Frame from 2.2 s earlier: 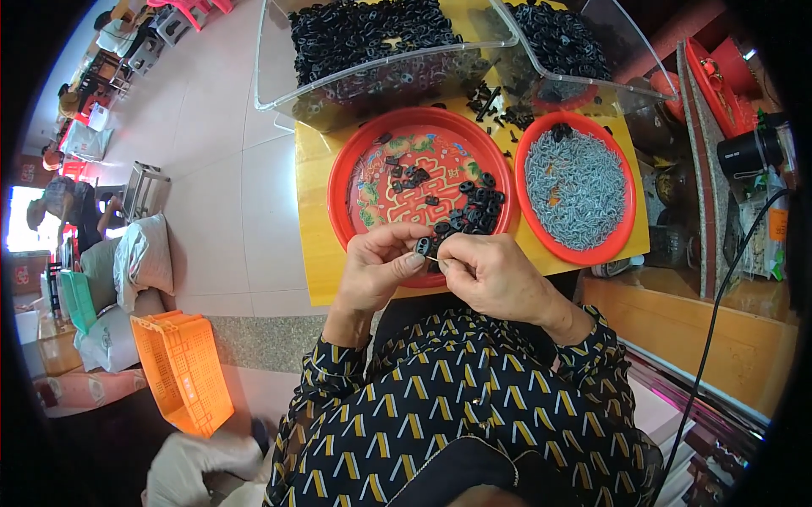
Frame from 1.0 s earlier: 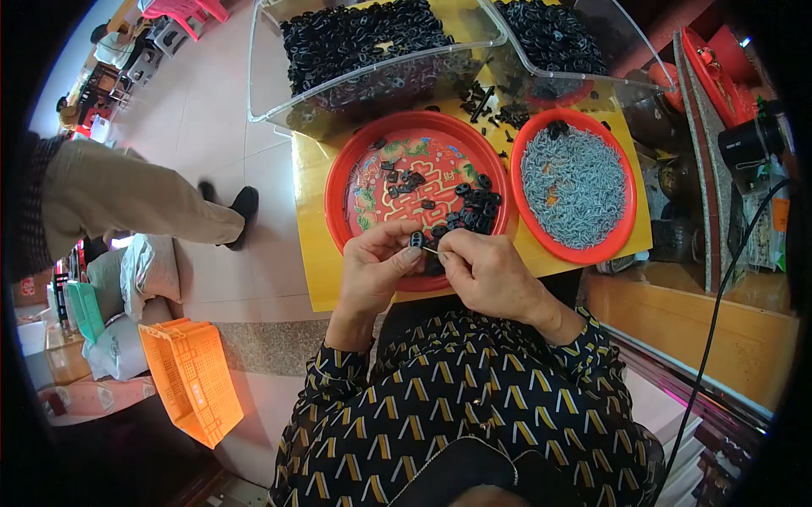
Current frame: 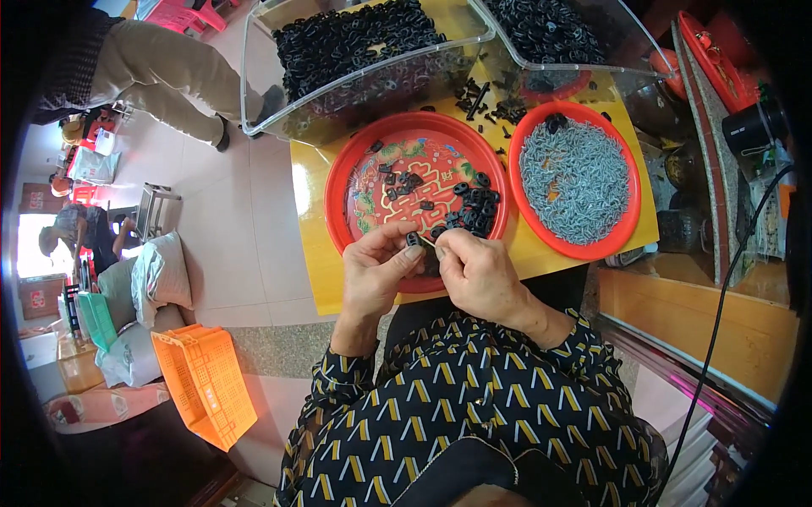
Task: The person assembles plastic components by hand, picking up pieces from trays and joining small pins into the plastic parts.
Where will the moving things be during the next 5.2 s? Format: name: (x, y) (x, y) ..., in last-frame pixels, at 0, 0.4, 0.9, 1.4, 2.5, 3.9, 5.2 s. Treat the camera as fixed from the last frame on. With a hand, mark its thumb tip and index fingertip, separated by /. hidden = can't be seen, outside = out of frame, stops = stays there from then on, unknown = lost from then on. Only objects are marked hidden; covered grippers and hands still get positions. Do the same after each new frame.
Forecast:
black plastic shell: (412, 238) (417, 240) (411, 237) (414, 238) hidden (438, 241) (434, 237)
thin pick: (428, 242) (431, 247) (440, 231) hidden hidden hidden hidden
left hand: (416, 250)/(414, 226) (420, 251)/(417, 225) (414, 246)/(412, 222) (418, 250)/(415, 223) (429, 223)/(427, 214) (430, 236)/(431, 242) (426, 242)/(429, 238)
right hand: (444, 252)/(444, 249) (446, 252)/(446, 252) (456, 236)/(449, 228) (419, 226)/(421, 232) (435, 214)/(429, 220) (446, 239)/(436, 234) (442, 237)/(435, 227)

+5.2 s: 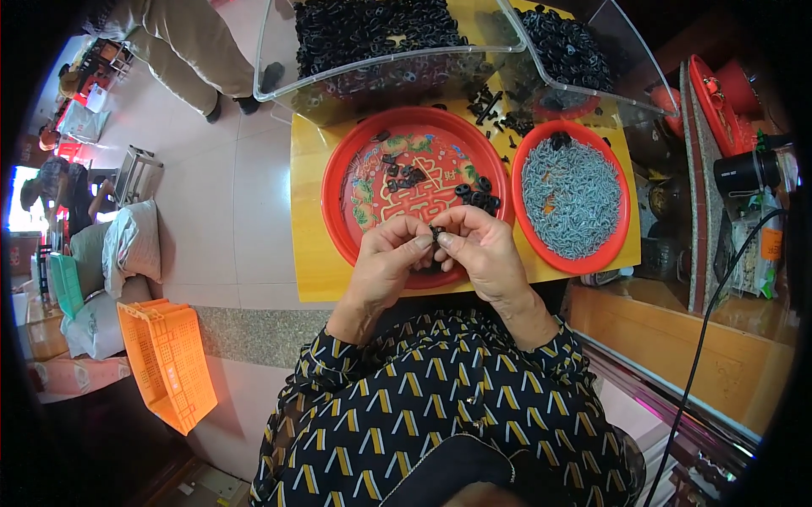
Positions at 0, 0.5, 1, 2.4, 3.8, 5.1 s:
black plastic shell: (434, 234) (432, 236) (435, 240) (441, 238) (450, 235) (457, 232)
left hand: (426, 237)/(428, 235) (422, 238)/(425, 235) (429, 242)/(429, 243) (433, 240)/(434, 242) (441, 240)/(443, 230) (449, 237)/(454, 231)
right hand: (442, 235)/(436, 224) (444, 244)/(442, 231) (441, 248)/(444, 240) (448, 244)/(450, 238) (461, 240)/(460, 237) (464, 237)/(463, 234)

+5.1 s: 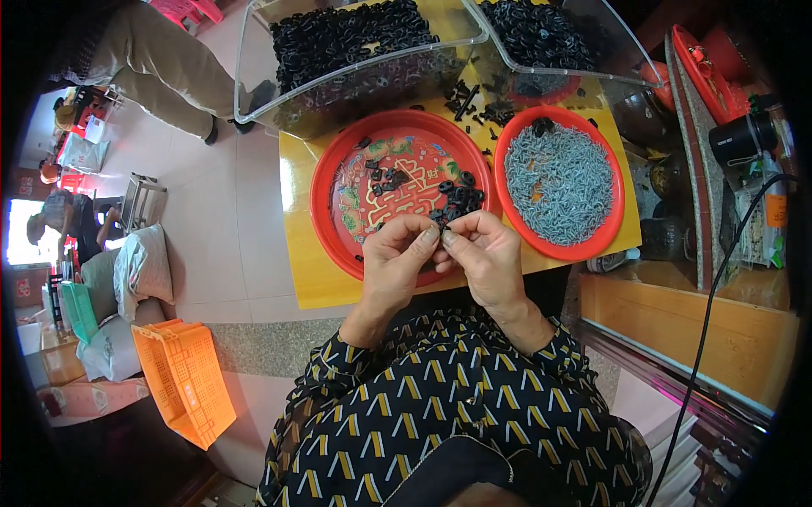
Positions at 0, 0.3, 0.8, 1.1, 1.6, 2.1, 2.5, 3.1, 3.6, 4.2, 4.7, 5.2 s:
black pin with spring: hidden hidden hidden hidden (459, 227) (461, 229) (449, 232) (425, 241) (427, 245) (427, 244) hidden hidden
black plastic shell: hidden hidden hidden hidden hidden hidden (392, 226) (409, 240) (413, 240) (417, 244) (418, 248) (419, 240)
left hand: (432, 234)/(437, 228) (435, 231)/(437, 234) (437, 228)/(441, 224) (437, 227)/(440, 226) (404, 218)/(408, 207) (382, 238)/(382, 224) (398, 231)/(395, 219) (400, 243)/(416, 223) (407, 244)/(417, 223) (416, 253)/(421, 231) (414, 256)/(420, 234) (421, 248)/(423, 226)
right hand: (448, 233)/(447, 230) (449, 233)/(450, 232) (452, 228)/(451, 225) (451, 229)/(450, 226) (466, 223)/(466, 219) (466, 232)/(463, 224) (454, 237)/(451, 234) (435, 240)/(435, 237) (433, 245)/(434, 241) (431, 246)/(431, 243) (430, 249)/(429, 240) (425, 242)/(427, 236)

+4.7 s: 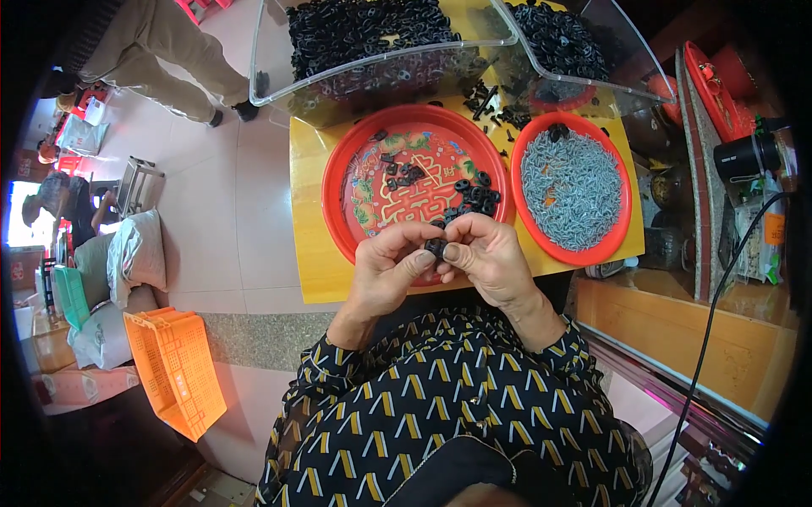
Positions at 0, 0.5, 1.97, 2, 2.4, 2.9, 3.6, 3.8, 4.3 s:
left hand: (431, 255)/(437, 232) (436, 246)/(440, 224) (414, 257)/(410, 225) (407, 258)/(402, 227) (355, 241)/(350, 224) (348, 236)/(343, 222) (368, 198)/(360, 194) (365, 190)/(358, 188) (381, 205)/(374, 193)
right hand: (448, 248)/(446, 239) (442, 241)/(444, 235) (462, 197)/(458, 203) (479, 171)/(473, 178) (456, 169)/(455, 159) (432, 172)/(425, 161) (435, 180)/(438, 173) (436, 202)/(443, 196) (443, 233)/(451, 223)

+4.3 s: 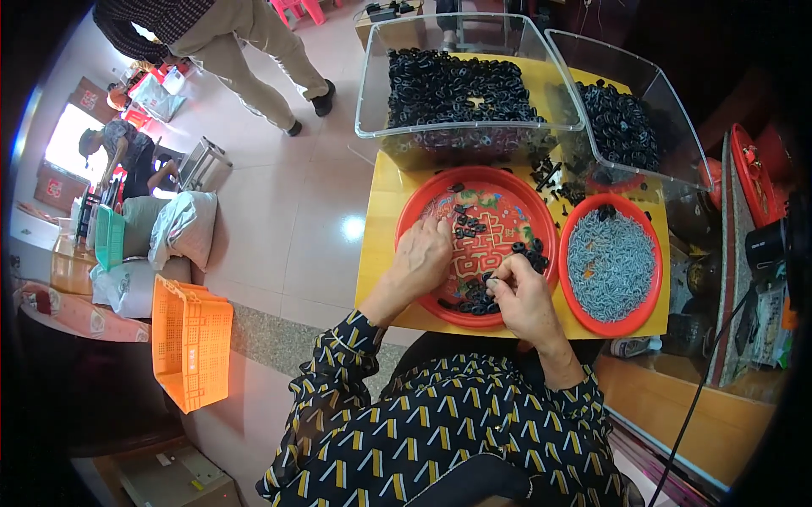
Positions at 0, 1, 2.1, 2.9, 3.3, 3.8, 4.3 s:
black pin with spring: (490, 279) (485, 278) (489, 286) (507, 278) (536, 272) (530, 272) (498, 279)
black plastic shell: hidden hidden hidden hidden hidden (502, 268) (488, 277)
left hand: (443, 249)/(440, 236) (470, 279)/(473, 271) (476, 281)/(476, 267) (489, 277)/(491, 267) (510, 251)/(528, 242) (497, 277)/(500, 265) (485, 280)/(485, 266)
right hand: (492, 283)/(501, 277) (495, 278)/(489, 274) (489, 289)/(492, 289) (509, 282)/(509, 280) (544, 277)/(541, 272) (538, 277)/(535, 272) (502, 282)/(500, 277)

